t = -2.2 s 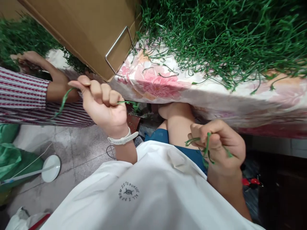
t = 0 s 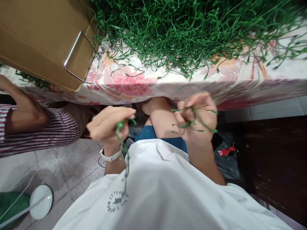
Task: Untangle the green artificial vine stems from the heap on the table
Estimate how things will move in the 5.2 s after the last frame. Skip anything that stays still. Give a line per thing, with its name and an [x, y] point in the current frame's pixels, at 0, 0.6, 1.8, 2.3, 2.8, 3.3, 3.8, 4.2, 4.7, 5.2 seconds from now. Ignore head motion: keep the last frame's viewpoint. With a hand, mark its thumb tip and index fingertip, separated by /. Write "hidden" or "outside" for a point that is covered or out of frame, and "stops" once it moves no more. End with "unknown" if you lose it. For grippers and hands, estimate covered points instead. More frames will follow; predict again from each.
green artificial vine stem: [123, 142] [144, 128] [169, 121] hidden hidden hidden hidden hidden hidden hidden
green artificial vine sprigs: [194, 118] [173, 128] hidden hidden hidden hidden hidden hidden hidden hidden
tangled bunch of green vine stems: hidden hidden hidden hidden hidden hidden hidden [189, 75] [167, 104] [161, 108]
left hand: [125, 109]/[128, 111] [156, 118]/[159, 107] [187, 113]/[190, 112] unknown
right hand: [201, 93]/[192, 108] [168, 128]/[171, 128] unknown

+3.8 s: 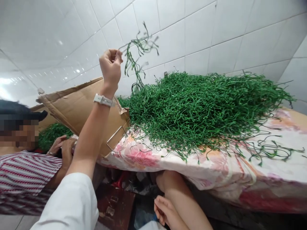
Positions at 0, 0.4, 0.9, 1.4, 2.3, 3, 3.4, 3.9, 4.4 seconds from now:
tangled bunch of green vine stems: [138, 54] [167, 169] [164, 184] [161, 187] [162, 201] [166, 209] [169, 210] [157, 209] [164, 211]
left hand: [121, 48]/[121, 54] [152, 147]/[152, 147] [165, 197]/[161, 167] [159, 183]/[160, 199] [161, 194]/[163, 197] [165, 198]/[162, 212] [171, 205]/[167, 218] [158, 189]/[156, 206] [164, 194]/[161, 212]
right hand: [153, 198]/[155, 210] [191, 171]/[175, 173] [172, 181]/[171, 183] [184, 183]/[180, 186] [175, 198]/[166, 193] [175, 205]/[172, 188] [175, 199]/[171, 204] [212, 188]/[215, 193] [173, 201]/[176, 209]

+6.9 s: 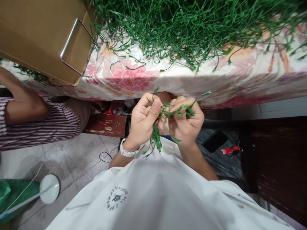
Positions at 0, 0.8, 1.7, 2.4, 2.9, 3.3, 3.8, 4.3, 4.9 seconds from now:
tangled bunch of green vine stems: [159, 125] [133, 123] [141, 124] [156, 110] [137, 115] [148, 117] [134, 120] [134, 119] [157, 115]
left hand: [163, 99]/[158, 108] [122, 92]/[125, 102] [125, 91]/[135, 91] [164, 107]/[165, 111] [137, 102]/[141, 112] [150, 108]/[157, 117] [131, 102]/[146, 113] [107, 87]/[144, 91] [164, 108]/[164, 107]

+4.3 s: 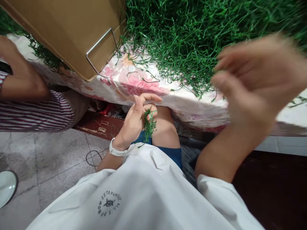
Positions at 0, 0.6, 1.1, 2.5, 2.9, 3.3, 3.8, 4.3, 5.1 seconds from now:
tangled bunch of green vine stems: [149, 125] [169, 126] [166, 122] [164, 120] [165, 123] [165, 122] [136, 108] [159, 125] [134, 110]
left hand: [136, 92]/[160, 102] [180, 121]/[175, 120] [174, 115]/[167, 118] [157, 102]/[159, 108] [169, 110]/[166, 115] [165, 116]/[162, 123] [132, 88]/[132, 94] [170, 110]/[163, 115] [133, 95]/[121, 98]

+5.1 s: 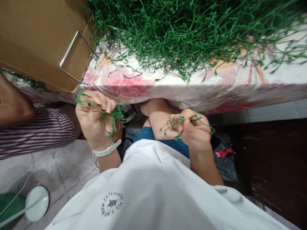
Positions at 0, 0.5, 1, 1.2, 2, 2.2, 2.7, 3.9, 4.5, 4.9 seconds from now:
tangled bunch of green vine stems: [114, 115] [155, 123] [157, 128] [156, 126] [154, 123] [151, 124] [154, 123] [129, 125] [130, 124] [133, 125]
left hand: [104, 101]/[99, 106] [171, 134]/[161, 118] [172, 135]/[164, 136] [173, 133]/[160, 133] [169, 121]/[165, 124] [166, 121]/[163, 125] [163, 124]/[161, 130] [100, 87]/[108, 103] [103, 84]/[119, 107] [107, 87]/[116, 106]
right hand: [187, 123]/[185, 131] [164, 124]/[161, 125] [173, 117]/[165, 119] [175, 112]/[166, 114] [177, 110]/[165, 118] [169, 113]/[166, 123] [161, 121]/[152, 121] [142, 56]/[143, 71] [130, 120]/[134, 122] [142, 126]/[149, 133]

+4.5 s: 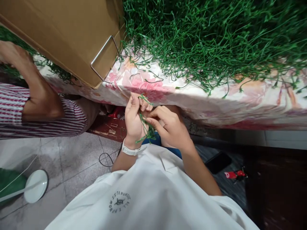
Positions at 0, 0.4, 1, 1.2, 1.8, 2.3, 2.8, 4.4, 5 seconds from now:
tangled bunch of green vine stems: [147, 125] [149, 126] [152, 123] [154, 125] [154, 131] [136, 125] [142, 126] hidden [200, 127]
left hand: [130, 83]/[138, 106] [129, 86]/[135, 105] [131, 87]/[137, 100] [136, 90]/[142, 102] [136, 92]/[143, 105] [106, 88]/[112, 100] [120, 85]/[127, 99] [147, 95]/[138, 104] [160, 99]/[157, 103]
right hand: [147, 121]/[149, 124] [159, 129]/[162, 136] [167, 116]/[165, 119] [159, 117]/[157, 118] [160, 123]/[162, 125] [278, 73]/[281, 67] [245, 24]/[232, 24] unknown

